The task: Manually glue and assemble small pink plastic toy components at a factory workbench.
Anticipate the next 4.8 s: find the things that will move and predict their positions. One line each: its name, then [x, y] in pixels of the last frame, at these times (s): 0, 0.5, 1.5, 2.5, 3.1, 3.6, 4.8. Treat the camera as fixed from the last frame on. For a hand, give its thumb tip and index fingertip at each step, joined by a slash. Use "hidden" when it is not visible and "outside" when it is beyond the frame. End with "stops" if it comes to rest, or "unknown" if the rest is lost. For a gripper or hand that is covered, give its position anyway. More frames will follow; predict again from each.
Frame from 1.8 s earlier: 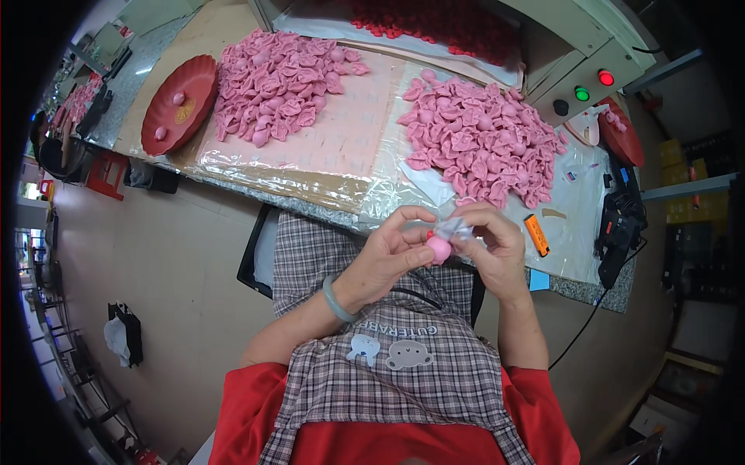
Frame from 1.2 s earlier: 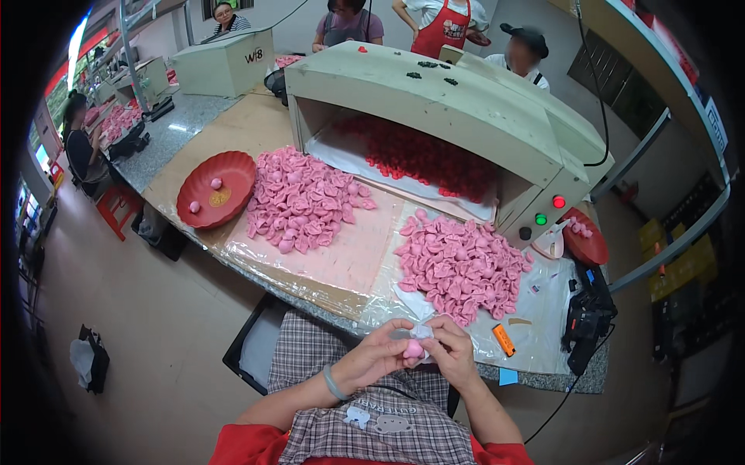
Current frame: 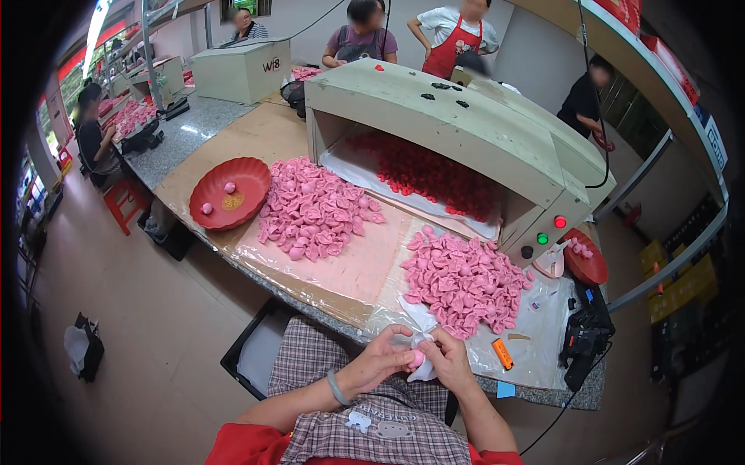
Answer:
pink plastic ball toy with red tip: [416, 358] [413, 346] [407, 337] [404, 336] [401, 337] [405, 341] hidden
small white wiping cloth: [423, 356] [440, 353] hidden hidden [419, 344] hidden hidden
left hand: [408, 354]/[411, 333] [407, 346]/[420, 325] [398, 335]/[405, 328] [395, 334]/[403, 328] [401, 344]/[406, 324] [403, 343]/[407, 333] [219, 182]/[219, 180]
right hand: [420, 344]/[425, 350] [447, 338]/[440, 333] [410, 346]/[412, 325] [406, 345]/[410, 326] [410, 347]/[415, 331] [413, 347]/[420, 344] [417, 354]/[420, 355]

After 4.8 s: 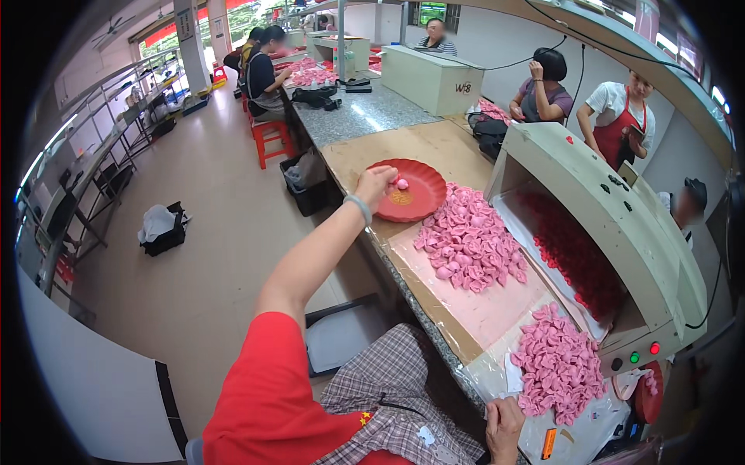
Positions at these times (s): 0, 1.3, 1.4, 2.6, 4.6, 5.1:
left hand: [399, 174]/[398, 172] [473, 401]/[483, 389] [473, 401]/[484, 389] [469, 405]/[481, 397] stops
right hand: [492, 405]/[493, 406] [476, 403]/[481, 392] [475, 402]/[481, 391] [474, 410]/[481, 402] [476, 411]/[479, 411] [477, 409]/[479, 410]

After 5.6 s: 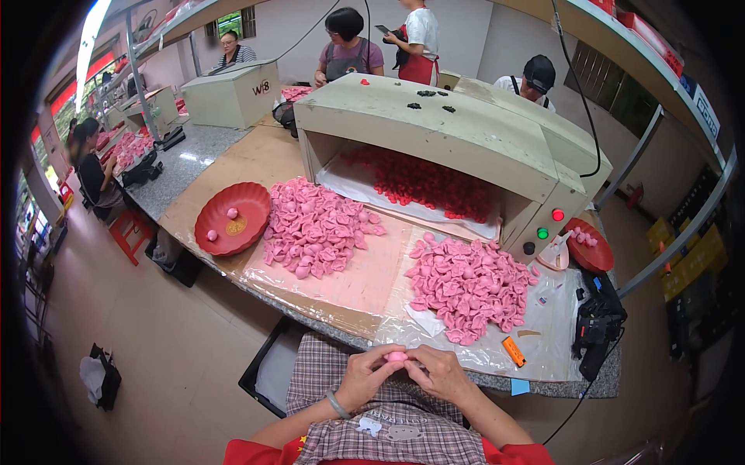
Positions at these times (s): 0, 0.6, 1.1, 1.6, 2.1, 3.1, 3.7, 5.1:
pink plastic ball toy with red tip: [397, 357] [397, 353] [391, 320] [385, 287] [380, 255] [377, 273] [416, 351] [420, 360]
small white wiping cloth: hidden hidden hidden hidden [426, 369] [428, 352] hidden hidden
left hand: [399, 364]/[401, 350] [398, 355]/[399, 343] [332, 224]/[319, 211] [387, 246]/[392, 221] [381, 257]/[384, 244] [378, 274]/[383, 267] [409, 351]/[417, 342] [416, 363]/[421, 355]
right hand: [407, 364]/[408, 356] [407, 363]/[409, 358] [413, 371]/[414, 368] [413, 373]/[414, 370] [422, 359]/[422, 357] [422, 343]/[424, 332] [412, 360]/[424, 355] [413, 368]/[415, 366]

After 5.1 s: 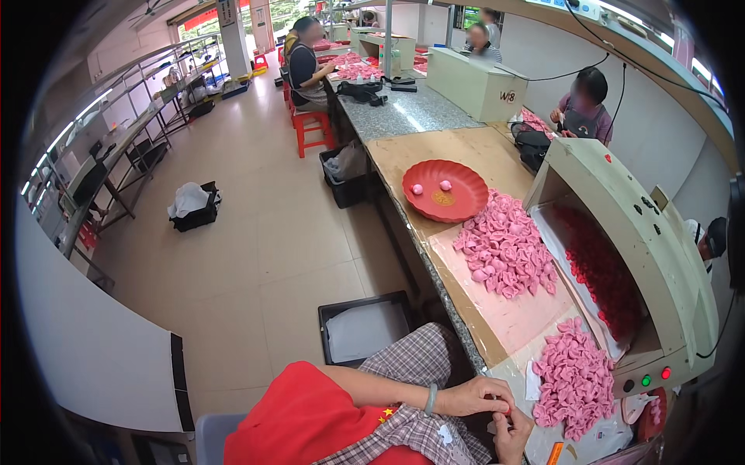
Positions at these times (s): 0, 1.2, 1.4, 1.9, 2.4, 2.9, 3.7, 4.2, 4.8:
pink plastic ball toy with red tip: [508, 409] [506, 402] [502, 401] [499, 404] [508, 399] [500, 383] [502, 397] [500, 398] [493, 285]
left hand: [505, 409]/[512, 406] [505, 398]/[511, 396] [501, 398]/[505, 396] [501, 401]/[499, 399] [506, 400]/[513, 393] [503, 391]/[508, 383] [501, 394]/[508, 392] [498, 397]/[505, 395] [496, 287]/[500, 283]
right hand: [498, 411]/[498, 411] [493, 404]/[508, 406] [487, 403]/[504, 402] [486, 406]/[502, 409] [501, 398]/[508, 394] [498, 404]/[516, 391] [495, 403]/[506, 395] [496, 409]/[501, 409] [508, 403]/[510, 398]

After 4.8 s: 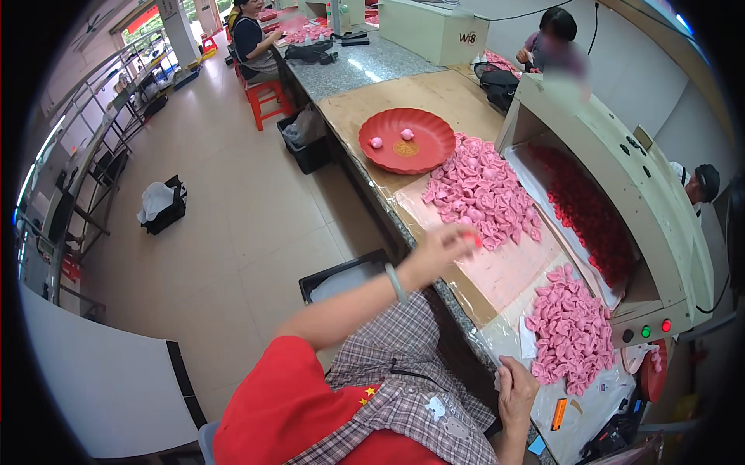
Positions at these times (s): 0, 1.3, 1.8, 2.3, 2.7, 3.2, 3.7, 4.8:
pink plastic ball toy with red tip: [470, 239] [435, 155] stops
small white wiping cloth: [499, 378] [553, 415] [609, 406] [608, 386] [606, 391] [614, 395] stops
pink plastic petal-shaped shell: hidden hidden hidden [512, 337] [520, 340] [512, 343] [484, 338] [494, 342]
left hand: [473, 242]/[477, 236] [477, 194]/[480, 191] [489, 207]/[494, 201] [506, 338]/[514, 332] [509, 347]/[519, 330] [501, 346]/[512, 343] [480, 345]/[486, 331] [497, 341]/[507, 338]
right hand: [503, 367]/[505, 361] [560, 405]/[559, 402] [600, 420]/[614, 406] [600, 388]/[616, 385] [602, 386]/[608, 391] [604, 387]/[608, 381] [584, 247]/[586, 238] [539, 340]/[536, 332]

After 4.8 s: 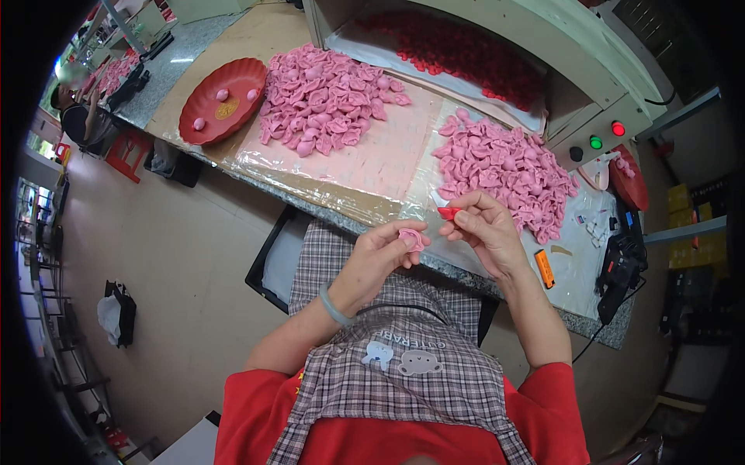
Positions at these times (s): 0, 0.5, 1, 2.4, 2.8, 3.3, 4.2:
pink plastic petal-shaped shell: [411, 239] [415, 244] [417, 242] [426, 247] [425, 247] [424, 253] [425, 245]
small red plastic piece: [449, 213] [456, 224] [456, 232] [435, 242] [435, 243] [434, 247] [436, 241]
left hand: [412, 238]/[425, 226] [412, 241]/[427, 223] [411, 237]/[419, 220] [424, 253]/[426, 233] [423, 251]/[425, 236] [422, 257]/[421, 244] [424, 245]/[424, 238]
right hand: [460, 212]/[453, 203] [460, 229]/[449, 212] [450, 239]/[445, 229] [440, 253]/[431, 242] [441, 254]/[437, 241] [441, 259]/[432, 244] [435, 251]/[436, 239]

